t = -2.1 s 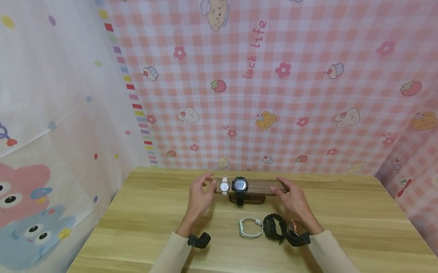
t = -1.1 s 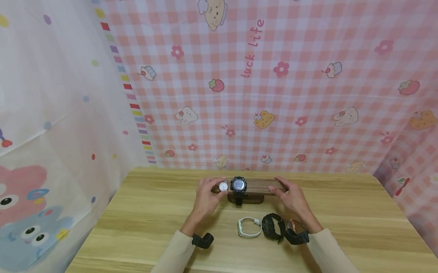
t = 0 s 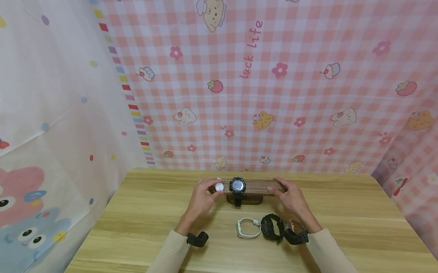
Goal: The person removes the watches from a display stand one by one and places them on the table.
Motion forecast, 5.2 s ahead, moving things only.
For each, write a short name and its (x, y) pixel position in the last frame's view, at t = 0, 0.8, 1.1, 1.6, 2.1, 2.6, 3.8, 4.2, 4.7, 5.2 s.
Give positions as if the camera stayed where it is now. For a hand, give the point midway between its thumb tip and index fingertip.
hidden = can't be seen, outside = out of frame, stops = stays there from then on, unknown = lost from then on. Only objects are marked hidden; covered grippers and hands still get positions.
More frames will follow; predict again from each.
small white round-faced watch: (219, 187) (211, 187) (207, 193) (208, 201) (215, 208) (221, 215) (226, 227) (226, 226) (221, 225) (221, 225)
left hand: (223, 184) (215, 185) (211, 189) (212, 197) (219, 204) (224, 211) (231, 224) (232, 224) (228, 213) (224, 195)

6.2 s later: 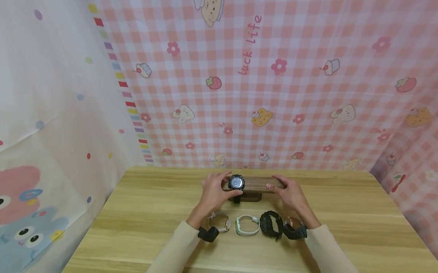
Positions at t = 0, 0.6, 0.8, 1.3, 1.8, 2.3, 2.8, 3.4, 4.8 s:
black round-faced sports watch: (236, 184) (237, 184) (237, 185) (235, 184) (230, 183) (221, 183) (212, 182) (202, 184) (193, 205)
left hand: (235, 179) (237, 181) (238, 181) (236, 181) (232, 180) (223, 180) (215, 179) (204, 180) (198, 200)

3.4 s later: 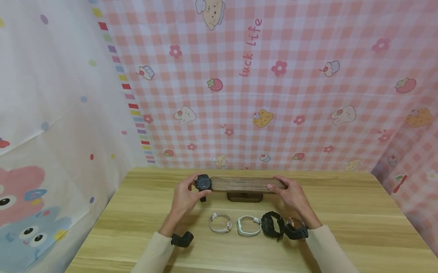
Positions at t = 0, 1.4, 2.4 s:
black round-faced sports watch: (203, 184) (194, 205) (195, 216)
left hand: (206, 181) (199, 201) (200, 211)

